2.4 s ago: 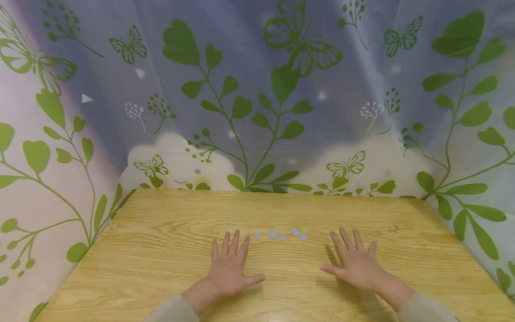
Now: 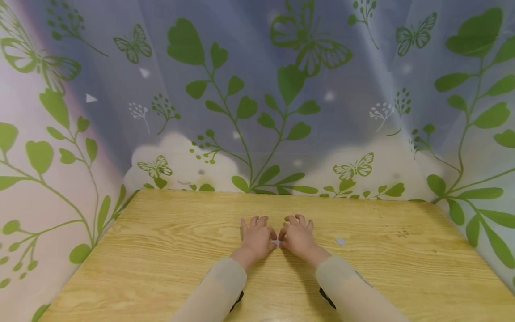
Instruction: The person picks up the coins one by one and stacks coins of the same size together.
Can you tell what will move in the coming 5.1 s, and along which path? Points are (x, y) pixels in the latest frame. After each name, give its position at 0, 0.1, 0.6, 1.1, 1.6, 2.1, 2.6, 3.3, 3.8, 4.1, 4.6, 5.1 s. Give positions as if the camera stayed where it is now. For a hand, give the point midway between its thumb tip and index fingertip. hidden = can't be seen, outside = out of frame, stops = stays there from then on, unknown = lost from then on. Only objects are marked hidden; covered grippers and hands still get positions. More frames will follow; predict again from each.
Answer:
large silver coin: (277, 242) (276, 244) (279, 253) (284, 266) (289, 280) stops
large silver coin: (301, 235) (301, 235) (301, 235) (301, 235) (301, 235) (301, 235) (301, 235) (300, 236) (302, 236) (302, 236) (303, 246) (298, 261)
left hand: (276, 239) (276, 240) (278, 249) (282, 261) (288, 274) stops
right hand: (278, 240) (278, 241) (281, 249) (286, 261) (291, 274) (300, 248) (300, 229) (297, 233) (300, 231) (303, 229) (302, 238) (297, 252)

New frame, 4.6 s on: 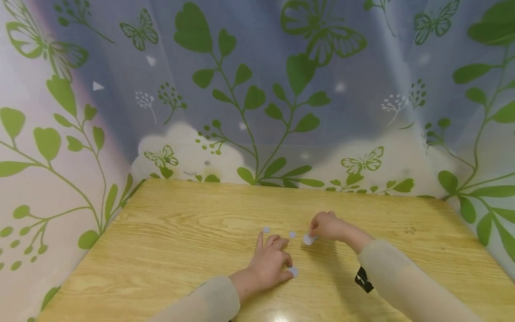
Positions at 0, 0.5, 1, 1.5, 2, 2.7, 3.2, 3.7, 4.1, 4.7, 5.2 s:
large silver coin: (308, 240) (303, 255) (296, 264) stops
right hand: (308, 232) (302, 246) (296, 254) (294, 256) (294, 258) (294, 258) (298, 255) (307, 255) (316, 244) (312, 232) (311, 232)

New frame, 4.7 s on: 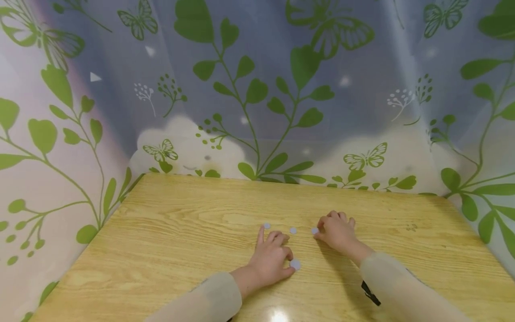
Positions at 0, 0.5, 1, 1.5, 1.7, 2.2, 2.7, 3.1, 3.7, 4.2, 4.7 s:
medium silver coin: (315, 231) (316, 231) (317, 233) (319, 237) (319, 237) (322, 244) (332, 258) (342, 264) (346, 266) stops
left hand: (291, 261) (291, 261) (291, 261) (296, 258) (295, 260) (293, 261) (294, 260) (294, 260) (294, 260) (294, 259) (299, 246)
right hand: (313, 229) (313, 229) (314, 231) (317, 236) (317, 235) (320, 242) (329, 255) (337, 263) (341, 265) stops

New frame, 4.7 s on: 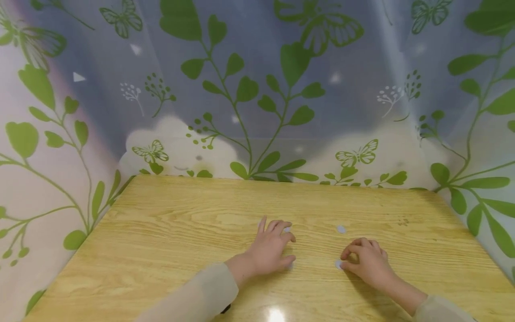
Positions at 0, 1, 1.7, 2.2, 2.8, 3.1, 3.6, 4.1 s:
medium silver coin: (341, 229) (341, 229) (343, 231) (341, 232) (336, 232) (332, 235) (326, 234) (326, 238)
left hand: (293, 245) (322, 221) (341, 226) (339, 229) (333, 229) (329, 230) (322, 227) (319, 231)

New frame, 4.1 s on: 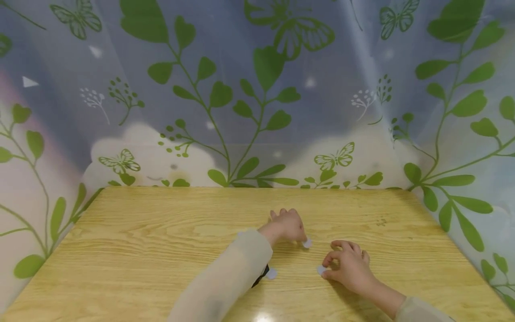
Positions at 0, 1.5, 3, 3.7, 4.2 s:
medium silver coin: (307, 243) (320, 267) stops
left hand: (301, 237) (313, 257) (312, 253) (292, 240) (274, 233)

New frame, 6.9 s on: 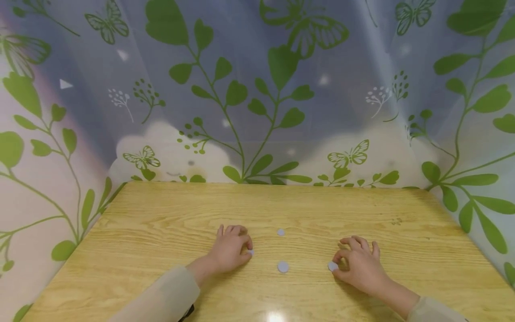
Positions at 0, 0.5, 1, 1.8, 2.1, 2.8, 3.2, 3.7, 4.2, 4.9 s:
small silver coin: (250, 252) (251, 258) (251, 259) (252, 263) (251, 264) (251, 264) (251, 265) (252, 265) (251, 266) hidden
small silver coin: (281, 232) (281, 232) (281, 232) (281, 232) (281, 232) (282, 233) (280, 234) (265, 249) (254, 261) (252, 264)
left hand: (252, 248) (252, 254) (253, 254) (253, 259) stops
right hand: (330, 265) (326, 256) (313, 236) (282, 229) (278, 229) (282, 230) (281, 229) (266, 243) (255, 252) (253, 254)

